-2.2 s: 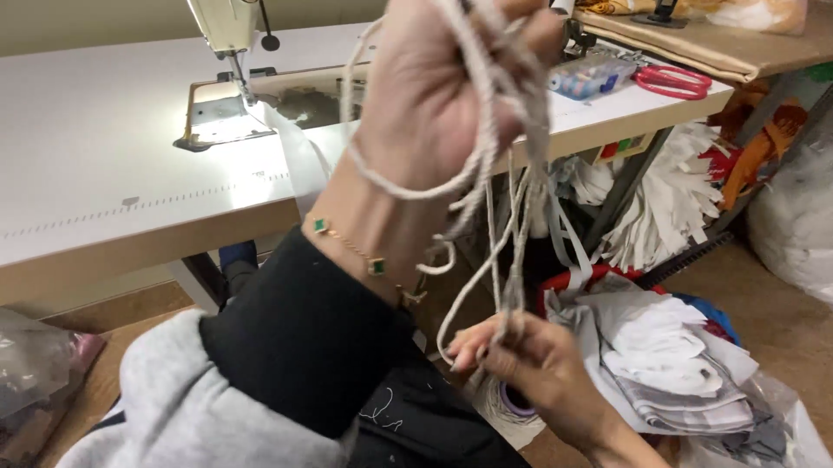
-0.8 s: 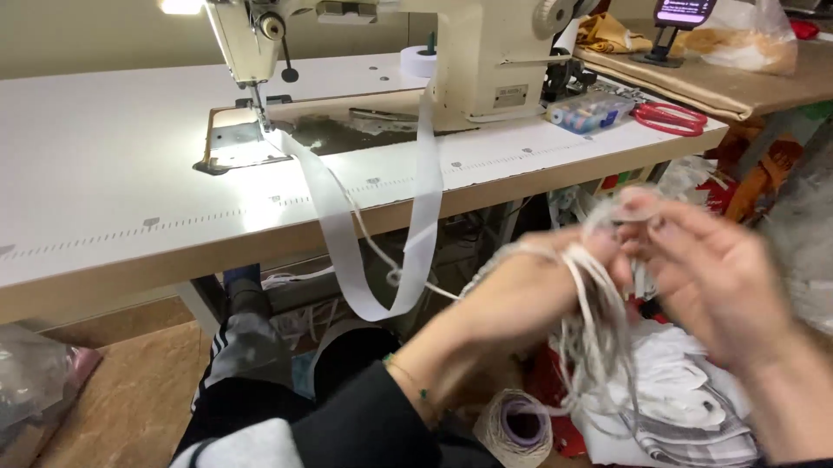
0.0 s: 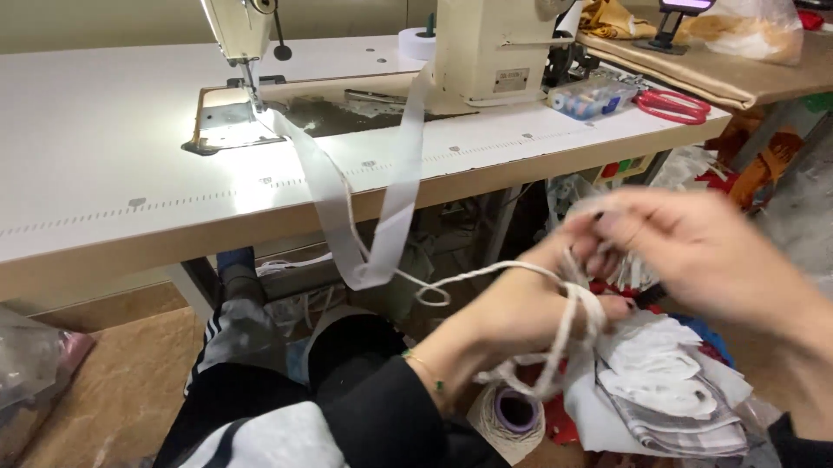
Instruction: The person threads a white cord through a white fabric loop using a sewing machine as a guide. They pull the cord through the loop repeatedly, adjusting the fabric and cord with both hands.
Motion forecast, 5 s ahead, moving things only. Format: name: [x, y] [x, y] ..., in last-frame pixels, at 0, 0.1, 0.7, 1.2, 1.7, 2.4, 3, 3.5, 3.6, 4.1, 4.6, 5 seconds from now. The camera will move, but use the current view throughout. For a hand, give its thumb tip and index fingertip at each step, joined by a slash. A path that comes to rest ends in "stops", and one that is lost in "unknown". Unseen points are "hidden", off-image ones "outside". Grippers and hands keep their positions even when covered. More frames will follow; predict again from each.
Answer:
white cord: [573, 312] [598, 312] [436, 141] [563, 305] [464, 148] [521, 274] [564, 192] [454, 198] [477, 179] [461, 261] [453, 346] [329, 223]
white fabric strip: [368, 276] [368, 276] [368, 276] [368, 276] [368, 276] [368, 276] [368, 276] [368, 276] [368, 276] [368, 276] [368, 276] [347, 270]
left hand: [620, 304]/[625, 247] [629, 283]/[647, 303] [467, 71]/[494, 84] [576, 281]/[590, 305] [481, 43]/[508, 63] [578, 300]/[549, 236] [620, 54]/[663, 78] [478, 59]/[481, 58] outside/[495, 5] [538, 117]/[561, 164] [480, 376]/[455, 318] [353, 269]/[328, 277]
right hand: [603, 224]/[570, 238] [644, 186]/[608, 190] [533, 371]/[531, 394] [638, 202]/[626, 195] [512, 390]/[515, 365] [574, 257]/[560, 244] [494, 407]/[473, 397] [523, 381]/[516, 337] [467, 417]/[457, 370] [661, 217]/[654, 194] [673, 396]/[624, 402] [393, 252]/[380, 242]

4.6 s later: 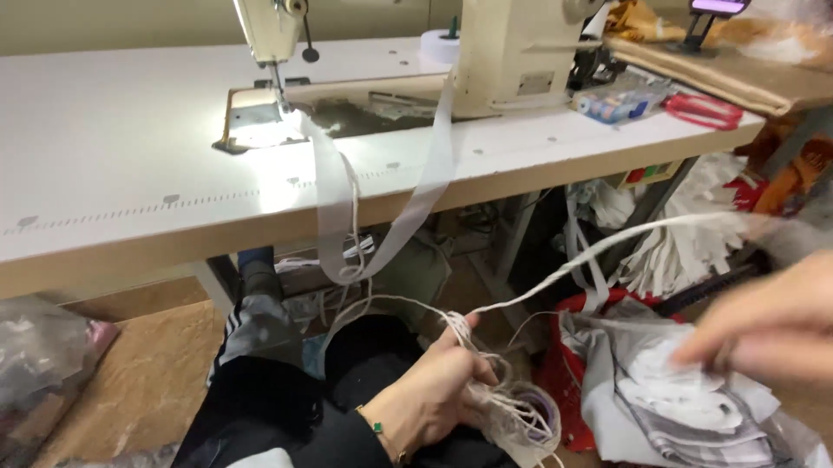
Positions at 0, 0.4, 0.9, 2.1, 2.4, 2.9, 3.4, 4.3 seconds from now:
white cord: [475, 344] [360, 219] [360, 219] [386, 230] [401, 356] [365, 273] [372, 272] [379, 304]
white fabric strip: [345, 270] [387, 261] [357, 257] [403, 267] [417, 260] [415, 287] [432, 311] [416, 321]
left hand: [498, 376]/[472, 316] [375, 265]/[348, 273] [326, 268]/[356, 238] [378, 247]/[386, 267] [421, 340]/[446, 321] [331, 282]/[369, 261] [336, 198]/[343, 176] [333, 206]/[356, 183]
right hand: [703, 403]/[650, 408] [417, 249]/[403, 239] [349, 277]/[374, 266] [403, 218]/[371, 220] [373, 282]/[376, 308] [410, 385]/[480, 370] [492, 412]/[542, 442] [372, 415]/[491, 399]

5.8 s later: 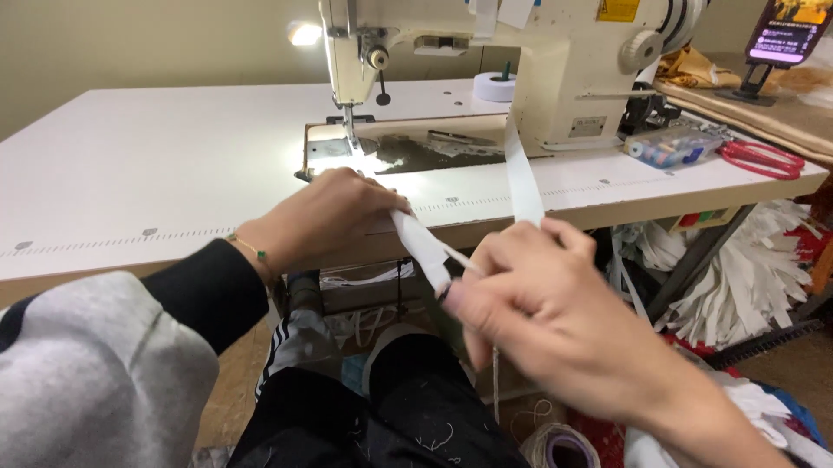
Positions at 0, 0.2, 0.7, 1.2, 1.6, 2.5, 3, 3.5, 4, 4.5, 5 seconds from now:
white cord: [462, 260] [457, 276] [451, 282] [482, 246] [473, 257] [474, 296] [516, 323] [507, 318] [496, 264] [450, 269] [450, 269]
white fabric strip: [432, 260] [434, 276] [431, 297] [418, 318] [442, 317] [450, 324] [476, 325] [476, 329] [433, 345] [461, 340] [488, 365]
left hand: [394, 217]/[412, 213] [374, 190]/[403, 198] [434, 300]/[424, 341] [422, 323]/[404, 304] [430, 324]/[414, 305] [476, 368]/[486, 340] [428, 336]/[451, 296] [424, 247]/[430, 245] [374, 309]/[399, 283] [394, 303]/[404, 283] [464, 358]/[466, 345]
right hand: [449, 301]/[477, 377] [440, 323]/[483, 376] [445, 350]/[470, 361] [490, 259]/[460, 251] [486, 295]/[449, 258] [496, 419]/[534, 406] [517, 408]/[559, 430] [518, 420]/[568, 438] [503, 295]/[476, 276] [495, 384]/[490, 360] [522, 341]/[511, 338]

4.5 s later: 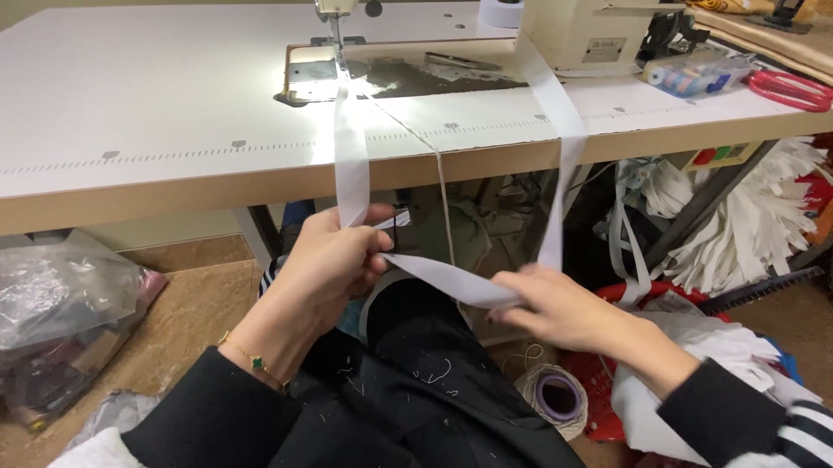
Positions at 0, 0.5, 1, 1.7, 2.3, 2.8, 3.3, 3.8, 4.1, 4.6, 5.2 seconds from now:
white cord: [444, 208] [444, 208] [444, 208] [444, 208] [444, 208] [459, 205] [582, 342] [484, 284] [549, 355] [489, 243] [537, 345]
white fabric strip: [456, 282] [482, 305] [509, 313] [489, 243] [467, 345] [467, 258] [506, 217] [462, 257] [487, 227] [462, 240] [481, 205]
left hand: [384, 241]/[395, 222] [458, 295]/[459, 284] [502, 322]/[515, 311] [404, 238]/[414, 224] [483, 367]/[477, 354] [527, 354]/[518, 359] [375, 176]/[370, 157] [389, 149]/[405, 135] [397, 144]/[386, 160] [390, 166]/[413, 149] [389, 158]/[412, 144]
right hand: [489, 326]/[485, 303] [519, 283]/[508, 280] [569, 205]/[512, 206] [666, 248]/[647, 249] [479, 227]/[478, 210] [461, 273]/[467, 274] [498, 254]/[555, 314] [466, 320]/[551, 358] [498, 273]/[532, 330] [460, 296]/[564, 329] [484, 246]/[532, 297]

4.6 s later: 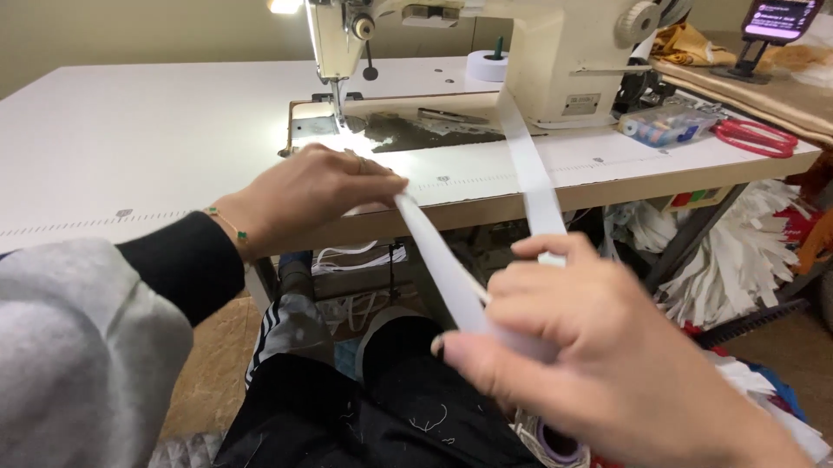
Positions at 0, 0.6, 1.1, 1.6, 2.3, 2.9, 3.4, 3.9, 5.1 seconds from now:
white cord: [479, 289] [527, 390] [526, 379] [472, 425] [465, 301] [461, 297] [462, 296] [463, 320] [473, 296]
white fabric strip: [453, 286] [469, 253] [466, 227] [446, 283] [423, 170] [419, 198] [506, 226] [437, 221] [478, 185]
left hand: [384, 213]/[406, 196] [383, 205]/[405, 192] [401, 203]/[384, 209] [381, 214]/[420, 203] [381, 181]/[355, 202] [401, 195]/[404, 191] [469, 275]/[485, 290] [475, 307]/[502, 299] [541, 453]/[548, 441]
right hand: [451, 347]/[548, 378] [472, 299]/[518, 345] [491, 263]/[533, 324] [447, 365]/[525, 390] [422, 191]/[454, 249] [417, 228]/[434, 268] [480, 203]/[451, 218] [421, 235]/[441, 258] [466, 188]/[469, 220]

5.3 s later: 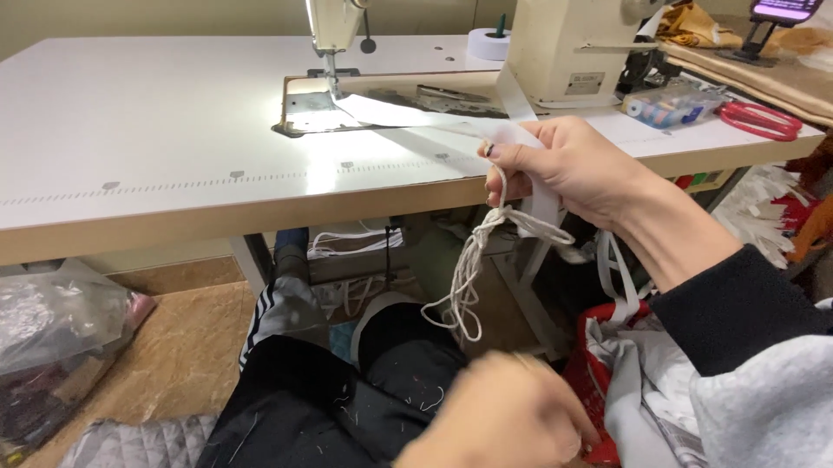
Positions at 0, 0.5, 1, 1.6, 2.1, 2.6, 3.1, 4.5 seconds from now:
white cord: [479, 247] [490, 272] [486, 284] [567, 283] [595, 286] [493, 292] [431, 244] [426, 249]
white fabric strip: [501, 137] [511, 221] [511, 221] [511, 221] [511, 221] [511, 221] [473, 233] [443, 281]
left hand: [555, 410]/[581, 416] [483, 247]/[496, 239] [486, 260]/[485, 266] [585, 443]/[592, 441] [530, 293]/[541, 294] [460, 222]/[483, 215] [451, 275]/[482, 286] [373, 174]/[389, 176]
right hand: [487, 155]/[485, 170] [513, 170]/[509, 136] [494, 242]/[494, 242] [597, 246]/[589, 235] [608, 243]/[599, 233] [613, 361]/[604, 356] [478, 236]/[475, 221] [462, 359]/[534, 355]

